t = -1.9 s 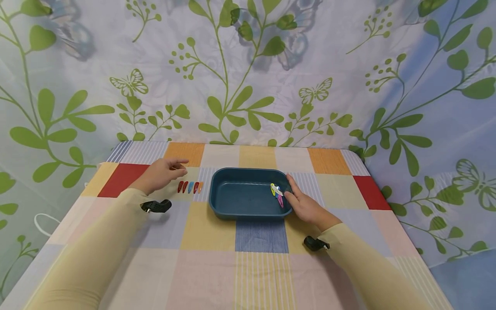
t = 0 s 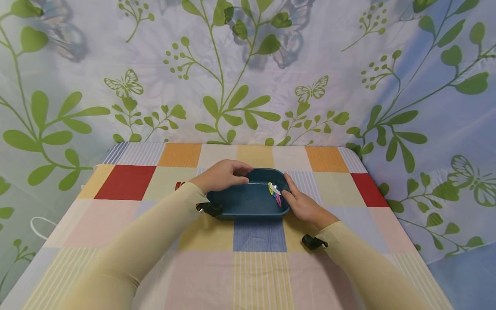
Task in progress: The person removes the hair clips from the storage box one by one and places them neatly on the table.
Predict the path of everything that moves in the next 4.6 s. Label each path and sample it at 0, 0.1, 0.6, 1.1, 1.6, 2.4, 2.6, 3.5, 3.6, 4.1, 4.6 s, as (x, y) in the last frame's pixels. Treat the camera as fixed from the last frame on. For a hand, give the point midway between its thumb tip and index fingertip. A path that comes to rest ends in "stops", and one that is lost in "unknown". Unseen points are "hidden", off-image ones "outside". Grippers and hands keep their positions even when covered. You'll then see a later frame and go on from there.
left hand: (254, 175) (257, 176) (267, 178) (274, 181) (276, 188) stops

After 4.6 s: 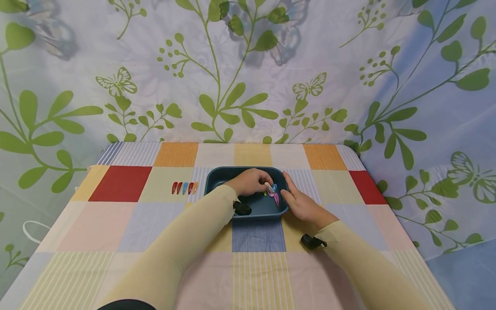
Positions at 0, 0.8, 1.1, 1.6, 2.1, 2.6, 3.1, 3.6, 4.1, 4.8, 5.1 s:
white hair clip: (269, 187) (270, 182) (267, 178) (252, 172) (225, 167) (195, 167) (170, 176) (167, 185) stops
left hand: (274, 188) (276, 183) (274, 175) (258, 168) (231, 164) (201, 167) (176, 175) (172, 183) (172, 183) stops

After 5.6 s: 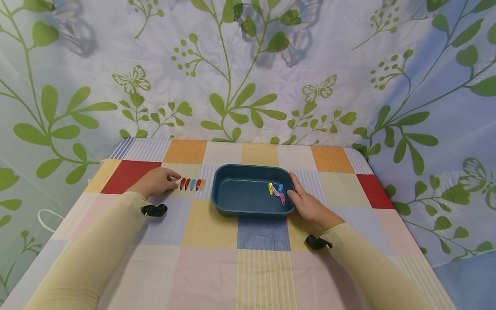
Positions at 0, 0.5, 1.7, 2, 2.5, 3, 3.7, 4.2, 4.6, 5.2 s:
left hand: (181, 184) (179, 184) (206, 165) (223, 165) (247, 170) (256, 172) (264, 172) (270, 174) (274, 177) (275, 185)

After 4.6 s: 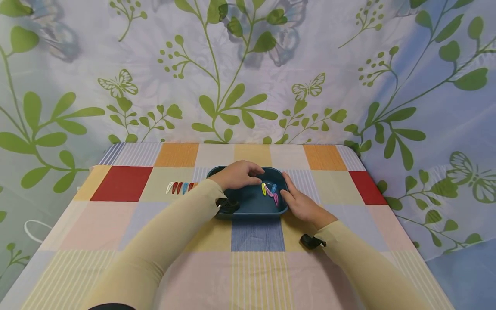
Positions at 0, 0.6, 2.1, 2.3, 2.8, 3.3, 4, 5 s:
left hand: (266, 178) (268, 186) (266, 192) (266, 190) (264, 188) (265, 188) (263, 187) (265, 184)

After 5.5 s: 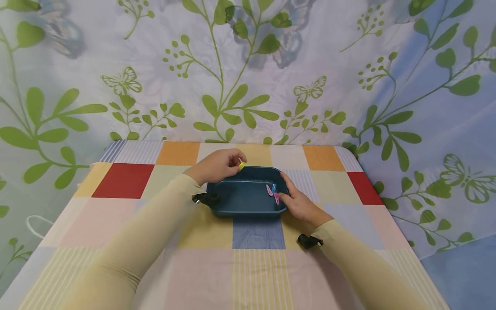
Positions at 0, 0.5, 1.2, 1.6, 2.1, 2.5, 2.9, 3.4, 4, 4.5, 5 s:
yellow hair clip: (241, 165) (186, 165) (163, 179) (164, 181) stops
left hand: (246, 166) (189, 166) (167, 177) (168, 180) (169, 181) (170, 182) stops

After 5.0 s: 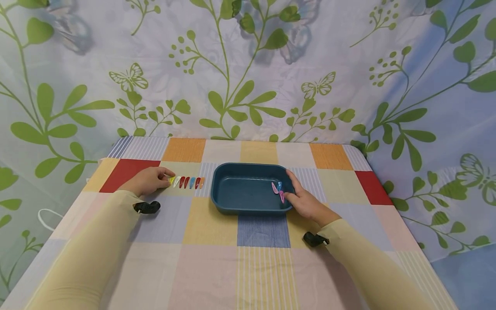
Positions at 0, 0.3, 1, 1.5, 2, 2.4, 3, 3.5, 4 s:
left hand: (174, 182) (175, 181) (187, 161) (231, 164) (258, 172) (266, 175) (276, 181) (279, 186) (279, 192)

